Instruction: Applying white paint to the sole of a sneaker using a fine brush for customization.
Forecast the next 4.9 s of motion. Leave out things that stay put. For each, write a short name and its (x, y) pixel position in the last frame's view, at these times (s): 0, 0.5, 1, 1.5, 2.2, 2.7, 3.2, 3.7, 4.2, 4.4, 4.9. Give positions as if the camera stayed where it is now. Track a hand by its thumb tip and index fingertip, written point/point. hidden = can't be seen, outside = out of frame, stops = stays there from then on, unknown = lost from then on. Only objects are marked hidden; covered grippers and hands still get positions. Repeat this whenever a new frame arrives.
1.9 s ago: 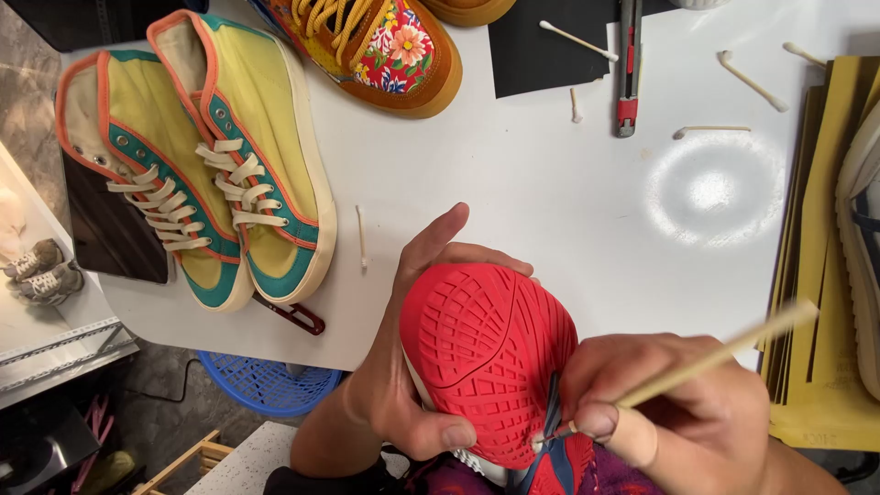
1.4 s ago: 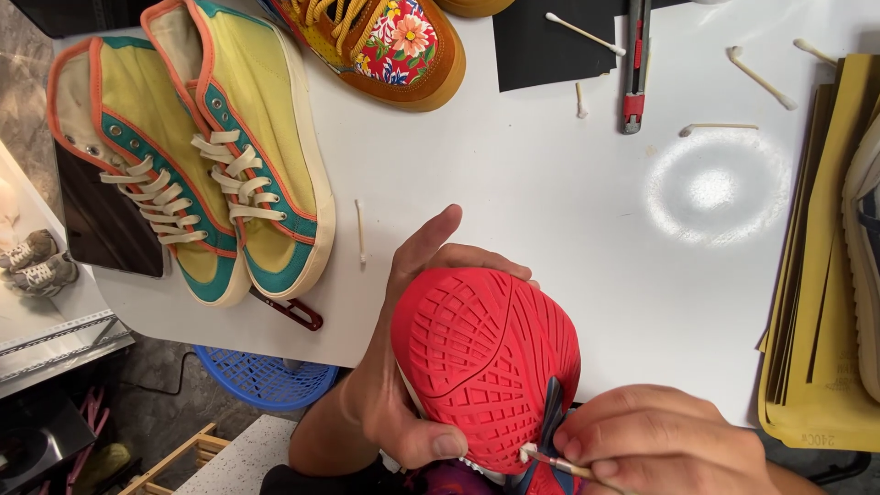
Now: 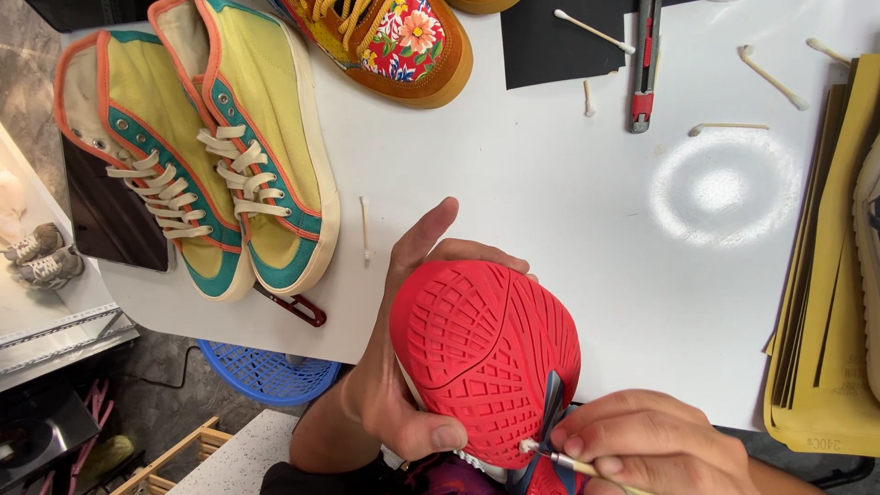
white sneaker with red sole: (490, 374) (495, 379) (501, 377) (496, 378) (493, 394) stops
fine brush tool with wooden handle: (588, 470) (699, 443) (713, 414) (567, 465) (658, 368) (715, 467) (682, 488) (558, 476) (670, 388) (669, 374) (671, 474)
left hand: (459, 424)/(443, 204) (460, 434)/(448, 204) (455, 431)/(447, 203) (457, 434)/(446, 206) (455, 451)/(441, 210) (451, 450)/(440, 214) (450, 455)/(444, 216) (445, 457)/(441, 220) (460, 460)/(438, 218) (453, 446)/(433, 211) (458, 459)/(434, 218)
right hand: (585, 452)/(598, 451) (602, 469)/(606, 441) (628, 445)/(630, 422) (588, 484)/(598, 469) (621, 390)/(617, 395) (623, 473)/(629, 451) (595, 486)/(635, 464) (572, 484)/(615, 484) (602, 427)/(604, 424) (628, 391)/(621, 389) (607, 466)/(621, 434)

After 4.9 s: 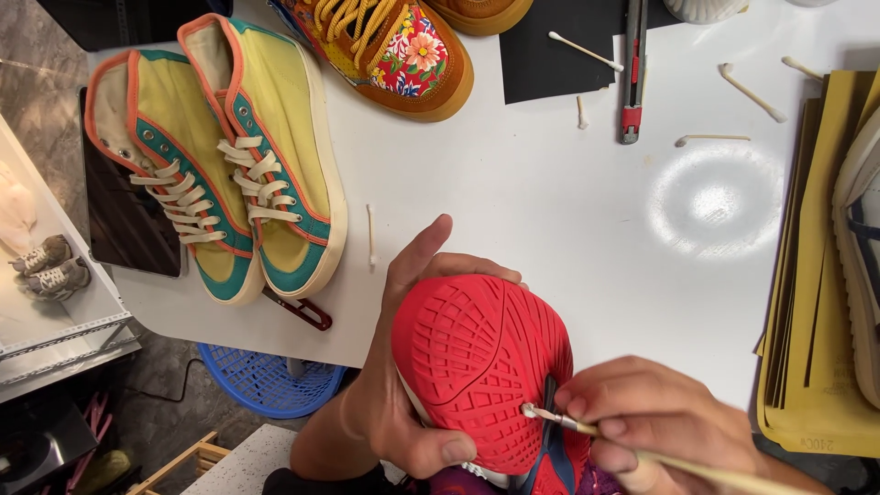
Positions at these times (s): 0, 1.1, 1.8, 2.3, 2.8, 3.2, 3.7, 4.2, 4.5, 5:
fine brush tool with wooden handle: (660, 459) (707, 394) (615, 456) (667, 355) (703, 460) (595, 454) (688, 372) (657, 467) (593, 450) (595, 445)
left hand: (460, 440)/(438, 221) (462, 449)/(436, 227) (476, 462)/(441, 233) (471, 462)/(442, 232) (478, 463)/(451, 235) (483, 464)/(449, 233) (465, 471)/(435, 236) (468, 466)/(437, 231) (466, 461)/(434, 224) (465, 450)/(432, 230)
right hand: (600, 454)/(613, 423) (648, 409)/(644, 391) (597, 466)/(619, 438) (640, 366)/(636, 376) (610, 460)/(613, 427) (571, 458)/(607, 449) (640, 398)/(636, 406) (592, 465)/(597, 430) (588, 449)/(605, 446) (585, 454)/(609, 431)

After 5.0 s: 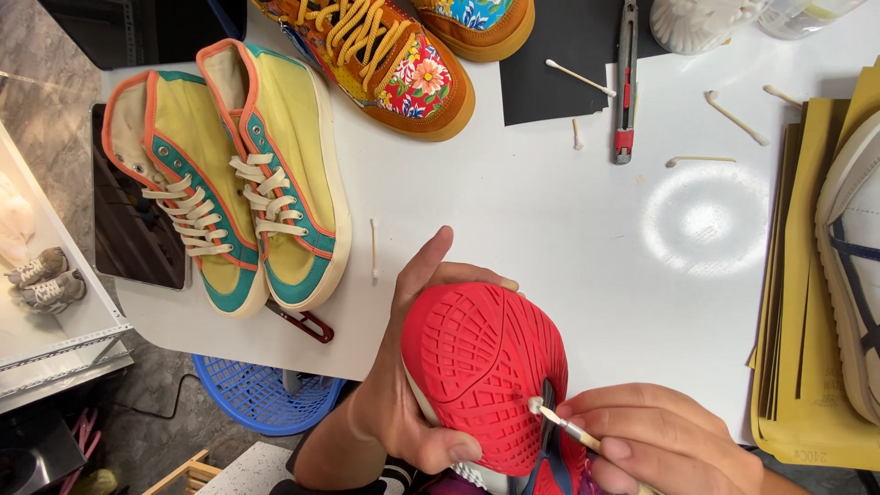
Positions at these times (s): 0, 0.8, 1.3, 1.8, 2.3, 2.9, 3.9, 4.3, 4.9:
fine brush tool with wooden handle: (594, 444) (598, 472) (571, 460) (585, 459) (542, 477) (652, 450) (565, 474) (563, 466) (564, 463)
left hand: (469, 444)/(438, 236) (467, 433)/(448, 227) (472, 428)/(447, 225) (467, 422)/(440, 223) (460, 427)/(440, 225) (464, 446)/(445, 235) (487, 426)/(442, 227) (489, 427)/(445, 227) (490, 418)/(443, 226)
right hand: (584, 454)/(607, 430) (578, 479)/(594, 455) (569, 479)/(587, 448) (606, 482)/(620, 453) (561, 478)/(556, 460) (595, 460)/(580, 452) (590, 485)/(599, 462) (598, 485)/(604, 455) (578, 473)/(595, 444)

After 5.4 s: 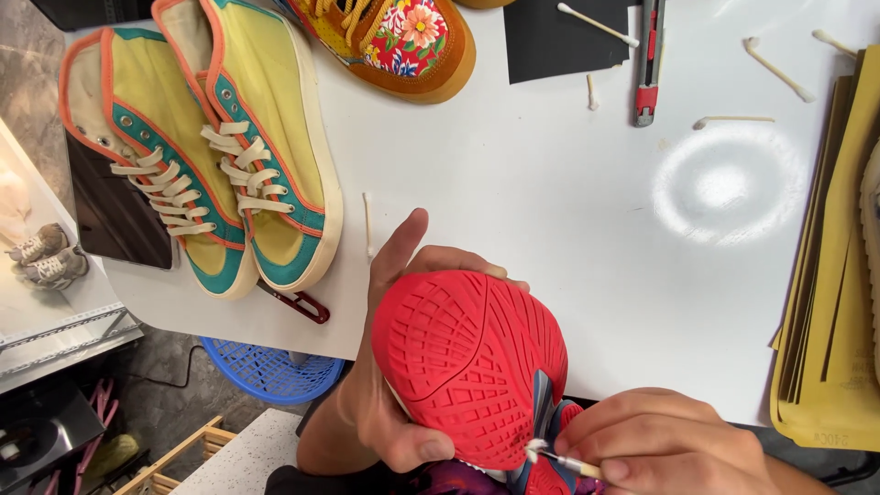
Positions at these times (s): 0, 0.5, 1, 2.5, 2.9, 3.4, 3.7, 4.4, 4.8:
white sneaker with red sole: (478, 381) (481, 388) (484, 383) (497, 331) stops
fine brush tool with wooden handle: (580, 467) (561, 477) (565, 467) (700, 418) (704, 429) (703, 429) (702, 430) (634, 360) (640, 362)
left hand: (441, 437)/(418, 211) (446, 455)/(429, 224) (452, 444)/(430, 215) (540, 390)/(524, 373) (547, 417)/(531, 387) (548, 426)/(529, 395) (548, 422)/(536, 397) (546, 428)/(517, 387) (535, 425)/(521, 399)
right hand: (598, 473)/(616, 455) (585, 488)/(600, 467) (581, 481)/(606, 460) (649, 409)/(643, 387) (638, 418)/(633, 396) (637, 421)/(622, 398) (631, 420)/(616, 393) (624, 367)/(601, 372) (619, 364)/(600, 380)

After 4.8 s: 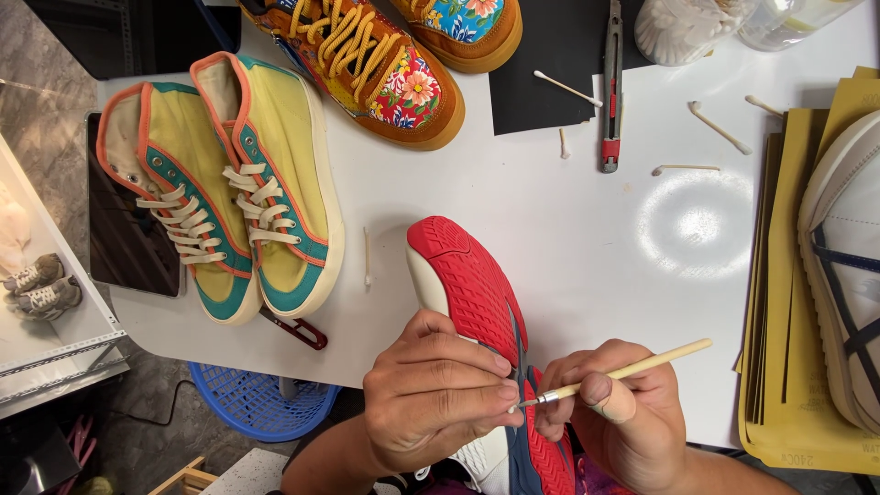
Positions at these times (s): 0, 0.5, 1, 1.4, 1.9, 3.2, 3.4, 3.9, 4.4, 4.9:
white sneaker with red sole: (488, 344) (488, 343) (492, 350) (494, 353) (493, 353) (480, 376) (478, 375) (473, 378) (460, 383) (458, 383)
fine brush tool with wooden handle: (613, 374) (599, 378) (595, 381) (632, 415) (645, 458) (609, 364) (602, 378) (620, 478) (524, 462) (522, 472)
left hand: (521, 427)/(509, 402) (531, 449)/(519, 428) (523, 446)/(505, 411) (520, 452)/(505, 427) (522, 459)/(508, 436) (372, 351)/(356, 343) (400, 277)/(387, 221) (428, 383)/(386, 209) (440, 410)/(374, 239) (442, 412)/(373, 252)
right hand: (595, 375)/(580, 391) (586, 379)/(578, 399) (593, 379)/(570, 391) (603, 427)/(585, 408) (589, 467)/(587, 444) (595, 369)/(580, 360) (580, 389)/(566, 376) (581, 479)/(590, 457) (529, 473)/(545, 469) (534, 482)/(538, 468)

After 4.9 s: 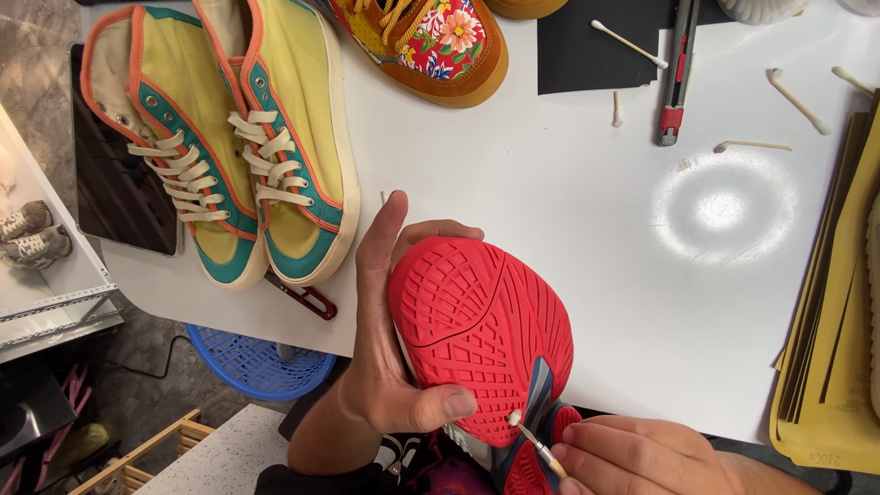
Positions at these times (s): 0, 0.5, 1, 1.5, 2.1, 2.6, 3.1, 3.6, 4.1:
white sneaker with red sole: (487, 360) (483, 355) (503, 358) (533, 349) (518, 349) (518, 350) (526, 350) (525, 353) (520, 355)
fine brush tool with wooden handle: (545, 454) (529, 457) (695, 442) (628, 465) (676, 450) (576, 444) (630, 447) (716, 422) (587, 443)
left hand: (469, 393)/(392, 206) (465, 387)/(385, 203) (490, 392)/(419, 194) (526, 391)/(460, 199) (501, 392)/(422, 193) (506, 403)/(428, 202) (528, 406)/(449, 203) (514, 407)/(419, 196) (502, 424)/(416, 210)
right hand: (557, 465)/(563, 451) (575, 473)/(553, 468) (600, 446)/(593, 434) (580, 457)/(588, 430) (613, 444)/(621, 428) (579, 474)/(595, 446) (586, 434)/(626, 437) (634, 425)/(639, 422) (591, 468)/(618, 447)

